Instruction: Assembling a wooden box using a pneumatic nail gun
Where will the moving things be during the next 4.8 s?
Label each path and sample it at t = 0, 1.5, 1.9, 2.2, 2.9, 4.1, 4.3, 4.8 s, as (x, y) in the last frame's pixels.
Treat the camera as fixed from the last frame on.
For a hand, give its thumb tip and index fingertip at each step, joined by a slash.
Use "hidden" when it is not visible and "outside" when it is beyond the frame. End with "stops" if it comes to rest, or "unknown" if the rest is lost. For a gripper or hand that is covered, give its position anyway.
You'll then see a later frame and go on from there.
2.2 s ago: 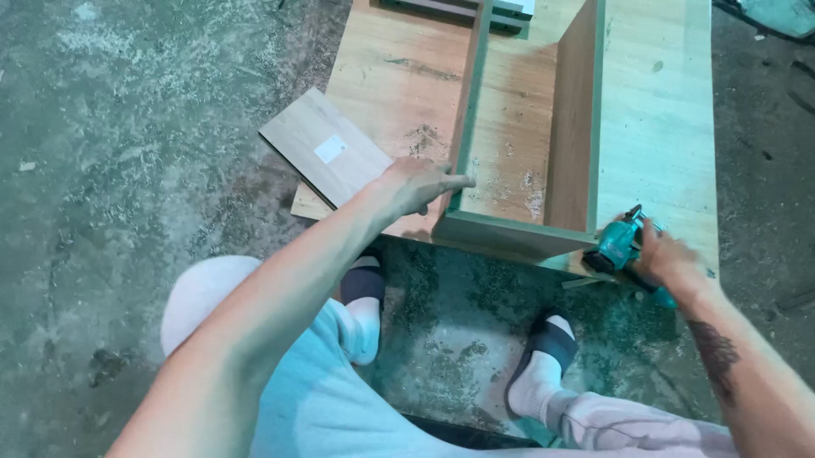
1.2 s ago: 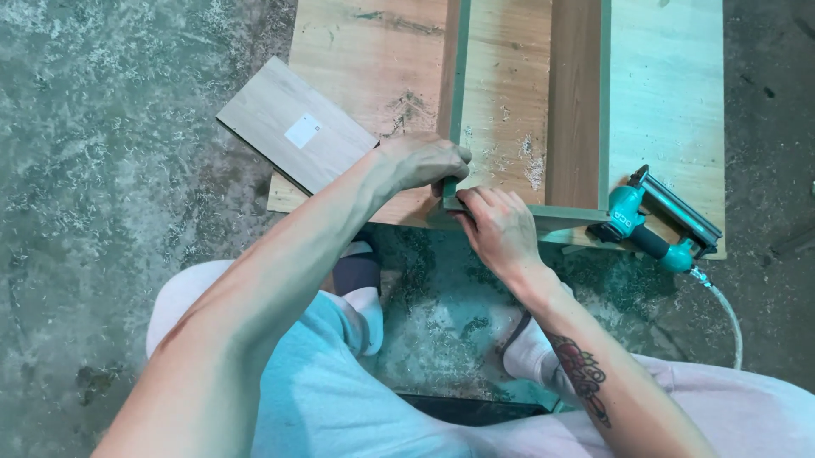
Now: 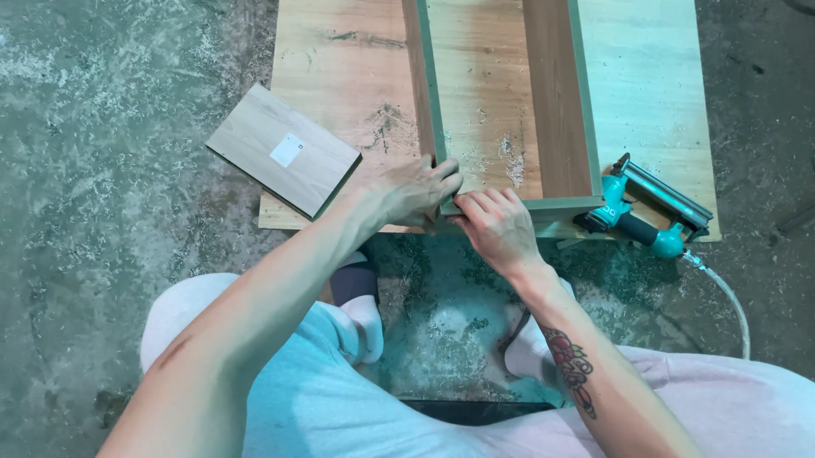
long wooden side panel: (427, 87) (430, 106) (421, 101) (419, 102) (421, 100) (418, 98) (416, 91) (428, 100)
left hand: (426, 231)/(457, 183) (442, 233)/(433, 212) (436, 234)/(428, 209) (432, 229)/(428, 211) (430, 228)/(429, 212) (448, 246)/(416, 152) (415, 195)/(453, 158) (431, 194)/(450, 196)
right hand: (452, 213)/(457, 200) (438, 183)/(464, 193) (428, 177)/(452, 205) (436, 180)/(451, 203) (433, 185)/(451, 207) (433, 187)/(449, 211) (434, 191)/(444, 197) (647, 231)/(669, 205)

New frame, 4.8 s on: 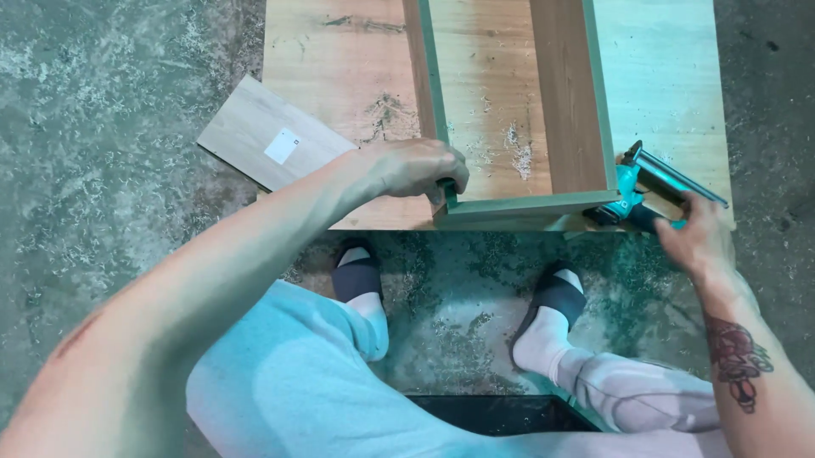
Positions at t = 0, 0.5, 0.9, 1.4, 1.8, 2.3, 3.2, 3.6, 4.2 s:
long wooden side panel: (428, 87) (431, 90) (433, 87) (433, 87) (430, 85) (422, 78) (339, 73) (368, 131) (412, 53)
left hand: (433, 191)/(453, 193) (438, 192)/(456, 197) (434, 150)/(477, 159) (433, 38)/(375, 1) (432, 49)/outside (417, 55)/(412, 40) (241, 77)/(262, 42) (224, 49)/(210, 44) outside
right hand: (662, 222)/(687, 194) (619, 235)/(658, 182) (622, 234)/(653, 174) (631, 235)/(649, 183) (618, 223)/(640, 176) (620, 229)/(642, 180) (596, 97)/(617, 54) (500, 208)/(513, 180) (458, 181)/(471, 166)

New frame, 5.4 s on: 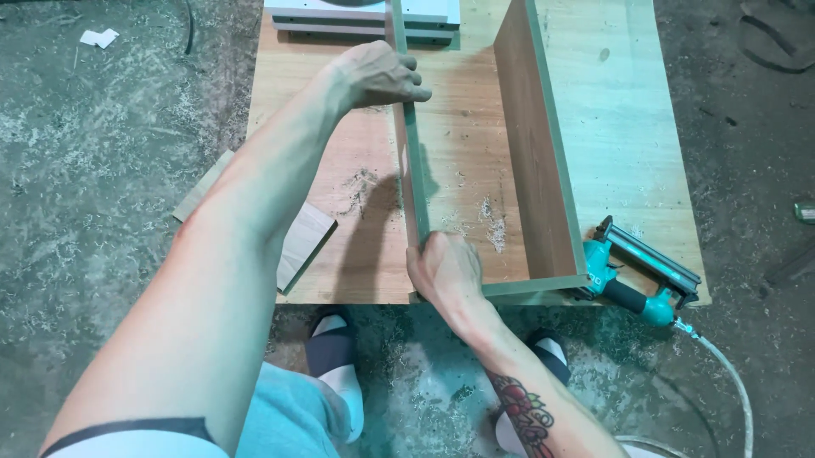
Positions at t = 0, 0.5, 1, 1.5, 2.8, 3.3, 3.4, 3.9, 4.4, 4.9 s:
long wooden side panel: (406, 140) (409, 132) (404, 138) (392, 153) (409, 151) (406, 153) (405, 152) (407, 153) (404, 153) (384, 150)
left hand: (399, 87)/(414, 87) (442, 154)/(414, 143) (437, 220)/(400, 187) (437, 207)/(393, 163) (412, 243)/(427, 229) (412, 243)/(429, 229) (413, 245)/(428, 231) (410, 240)/(427, 229) (409, 244)/(429, 230) (399, 209)/(390, 218)
right hand: (418, 251)/(431, 263) (411, 250)/(431, 257) (441, 289)/(444, 252) (440, 283)/(442, 267) (439, 285)/(439, 271) (437, 284)/(439, 272) (436, 285)/(438, 272) (433, 286)/(435, 269) (442, 285)/(441, 271) (407, 293)/(423, 246)

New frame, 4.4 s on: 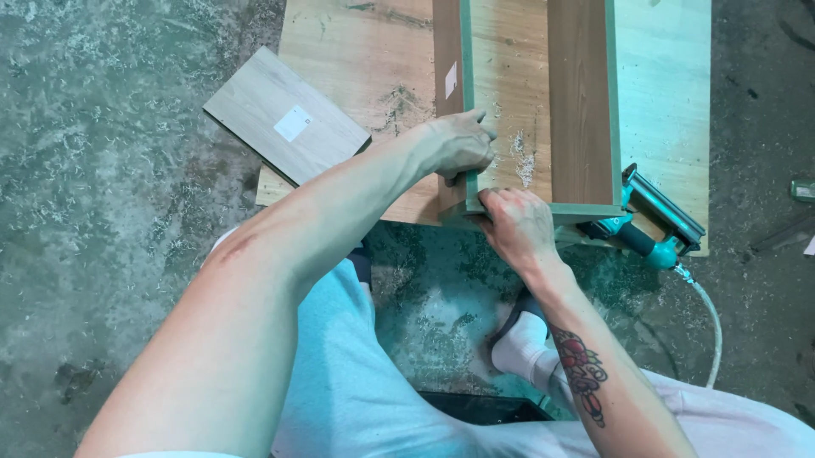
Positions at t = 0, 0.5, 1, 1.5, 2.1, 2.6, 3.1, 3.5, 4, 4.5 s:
long wooden side panel: (453, 84) (445, 73) (428, 48) (477, 64) (456, 54) (456, 54) (445, 64) (373, 64) (295, 111) (451, 54)
left hand: (443, 181)/(467, 169) (449, 141)/(439, 148) (400, 103)/(440, 91) (421, 165)/(468, 105) (486, 115)/(449, 77) (476, 120)/(440, 56) (450, 117)/(439, 115) (345, 43)/(340, 40) (167, 25)/(183, 48) outside
right hand: (482, 221)/(485, 206) (459, 221)/(477, 177) (487, 100)/(492, 114) (476, 149)/(490, 170) (457, 170)/(470, 182) (465, 179)/(478, 190) (477, 217)/(491, 185) (486, 171)/(495, 137) (501, 18)/outside (493, 128)/(498, 115)

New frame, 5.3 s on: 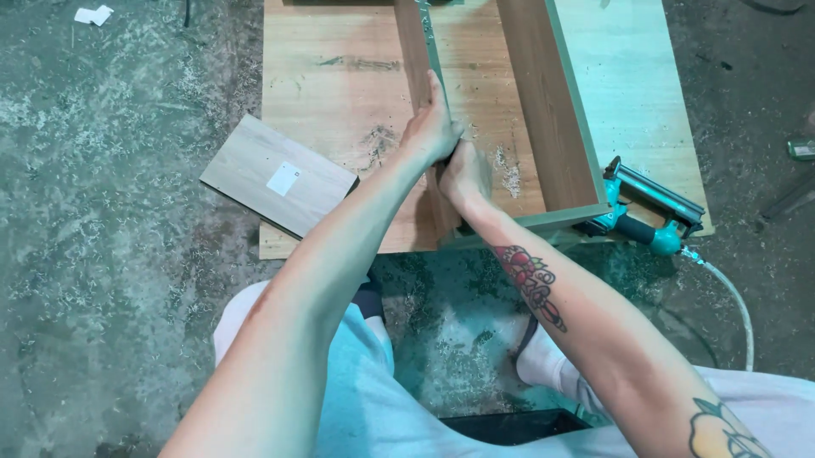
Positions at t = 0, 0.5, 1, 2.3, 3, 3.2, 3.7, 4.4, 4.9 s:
long wooden side panel: (424, 89) (414, 99) (408, 107) (408, 116) (409, 116) (409, 118) (412, 118) stops
left hand: (458, 124)/(426, 69) (423, 196)/(436, 168) (427, 219)/(425, 203) (428, 219)/(437, 209) (428, 215)/(441, 211) (431, 220)/(441, 208) (434, 223)/(445, 209) (435, 213)/(449, 218) (440, 212)/(449, 218)
right hand: (442, 158)/(447, 154) (453, 239)/(462, 207) (457, 239)/(454, 218) (453, 236)/(454, 218) (450, 235)/(453, 217) (452, 234)/(452, 216) (456, 239)/(463, 209) (621, 250)/(628, 204) (613, 236)/(625, 204)

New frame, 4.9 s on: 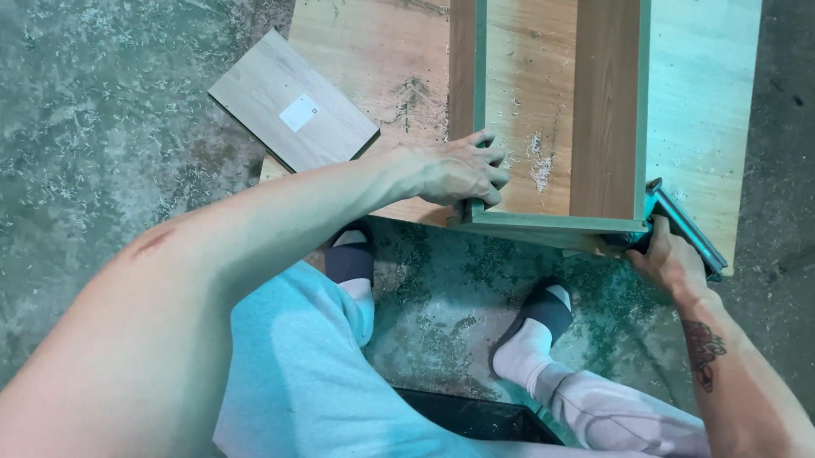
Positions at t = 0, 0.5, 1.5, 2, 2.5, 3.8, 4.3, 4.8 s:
teal pneumatic nail gun: (669, 232) (723, 274) (528, 292) (527, 285) stops
left hand: (468, 195)/(477, 203) (471, 194)/(485, 202) (461, 209)/(479, 193) stops
right hand: (635, 254)/(657, 224) (711, 312)/(727, 245) (529, 321)/(512, 273) (531, 305)/(508, 271) (533, 299)/(507, 266) stops

